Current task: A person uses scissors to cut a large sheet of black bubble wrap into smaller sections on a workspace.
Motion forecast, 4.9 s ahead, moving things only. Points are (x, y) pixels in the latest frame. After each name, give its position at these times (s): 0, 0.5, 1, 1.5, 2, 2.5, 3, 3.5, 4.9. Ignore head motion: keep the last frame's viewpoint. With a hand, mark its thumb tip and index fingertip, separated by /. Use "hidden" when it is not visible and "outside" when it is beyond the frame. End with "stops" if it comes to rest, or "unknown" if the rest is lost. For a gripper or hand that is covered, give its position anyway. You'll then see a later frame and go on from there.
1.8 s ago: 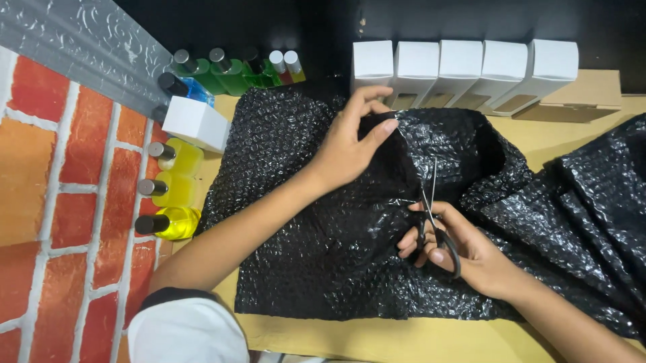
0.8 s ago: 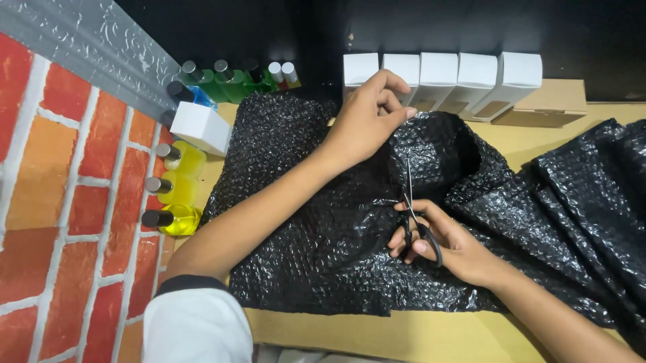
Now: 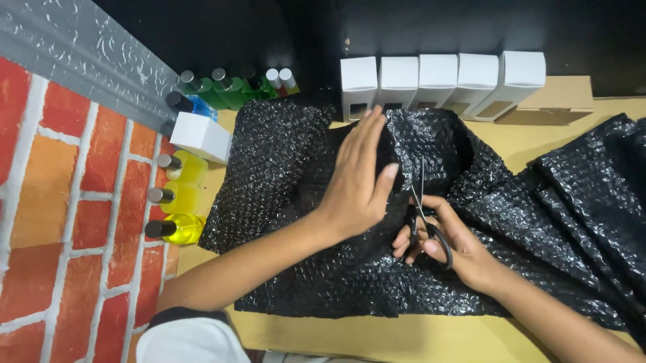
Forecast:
black-handled scissors: (421, 215) (417, 215) (411, 213) (410, 215) (410, 208) (408, 202) stops
large black bubble wrap sheet: (442, 222) (441, 221) (434, 217) stops
right hand: (425, 245)/(408, 202) (414, 244)/(406, 205) (409, 241)/(402, 212) (407, 246)/(405, 212) (411, 238)/(403, 210) (405, 229)/(401, 206) (405, 225)/(402, 203) (404, 226)/(402, 199) (409, 229)/(402, 196)

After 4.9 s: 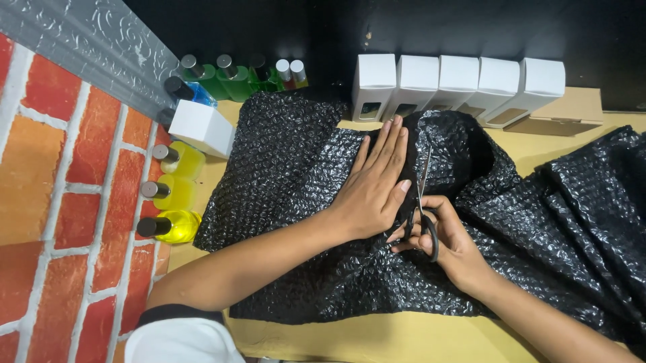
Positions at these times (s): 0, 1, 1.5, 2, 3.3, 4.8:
right hand: (421, 238)/(411, 203) (414, 234)/(409, 202) (418, 234)/(410, 202) (418, 232)/(410, 202) (414, 235)/(410, 201) (443, 217)/(416, 199)

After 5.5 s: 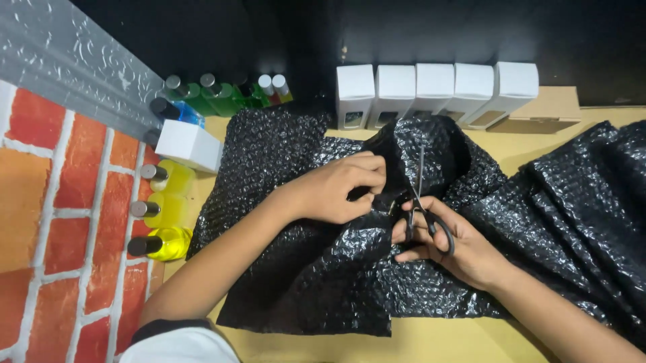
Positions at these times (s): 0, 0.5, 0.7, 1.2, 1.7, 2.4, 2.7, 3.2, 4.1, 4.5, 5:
black-handled scissors: (419, 205) (416, 214) (417, 212) (421, 218) (419, 217) (418, 215) (416, 223) (421, 221) (423, 211) (424, 234) (434, 197)
large black bubble wrap sheet: (434, 225) (434, 227) (434, 226) (433, 227) (434, 229) (435, 231) (434, 232) (435, 233) (439, 236) (436, 241) (435, 235)
left hand: (371, 199)/(363, 198) (370, 203)/(361, 207) (384, 183)/(398, 166) (389, 184)/(406, 141) (389, 177)/(392, 125) (381, 161)/(382, 116) (385, 169)/(389, 144) (396, 184)/(398, 142) (391, 178)/(385, 133) (379, 187)/(372, 148) (383, 194)/(381, 150)
right hand: (435, 234)/(400, 208) (416, 247)/(403, 214) (423, 246)/(405, 217) (416, 243)/(411, 228) (416, 242)/(408, 231) (420, 240)/(407, 230) (415, 245)/(407, 237) (412, 243)/(424, 198) (427, 235)/(419, 193) (436, 268)/(430, 225) (415, 222)/(431, 185)

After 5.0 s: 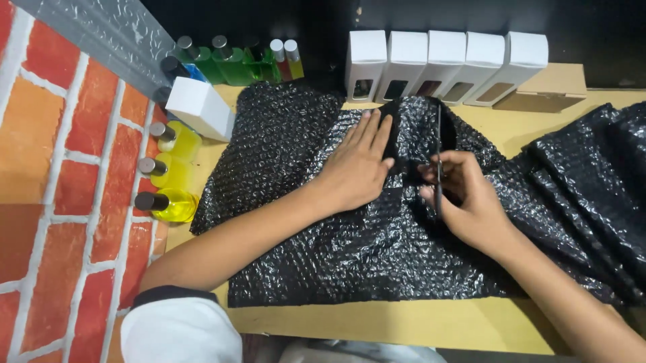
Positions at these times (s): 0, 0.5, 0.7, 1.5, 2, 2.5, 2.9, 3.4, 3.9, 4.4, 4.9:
black-handled scissors: (438, 169) (460, 179) (441, 184) (414, 203) (411, 202) (409, 193) (406, 192) (404, 188) stops
left hand: (388, 166)/(387, 123) (397, 178)/(397, 131) (398, 183)/(398, 132) (396, 184)/(397, 131) (391, 170)/(397, 130) (376, 150)/(396, 137) stops
right hand: (419, 193)/(436, 158) (448, 199)/(450, 173) (444, 200)/(420, 192) (416, 212)/(402, 213) (410, 212)/(399, 210) (405, 205)/(398, 203) (400, 202)/(394, 202) (398, 197)/(393, 199) stops

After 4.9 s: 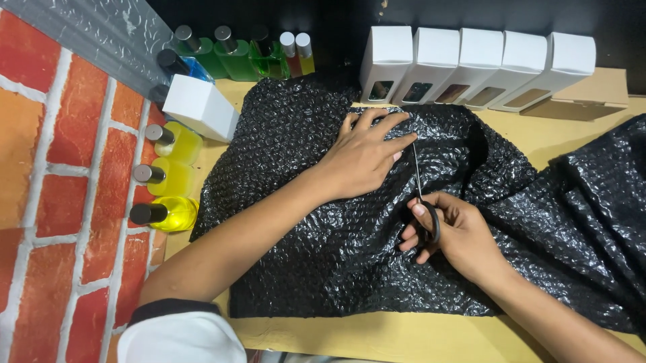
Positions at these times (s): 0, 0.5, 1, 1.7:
black-handled scissors: (420, 198) (420, 198) (423, 197) (447, 198)
left hand: (390, 154)/(415, 142) (389, 155)/(416, 142) (388, 154)/(415, 142) (407, 188)/(417, 133)
right hand: (412, 209)/(405, 209) (413, 209)/(407, 209) (417, 206)/(407, 210) (454, 208)/(437, 217)

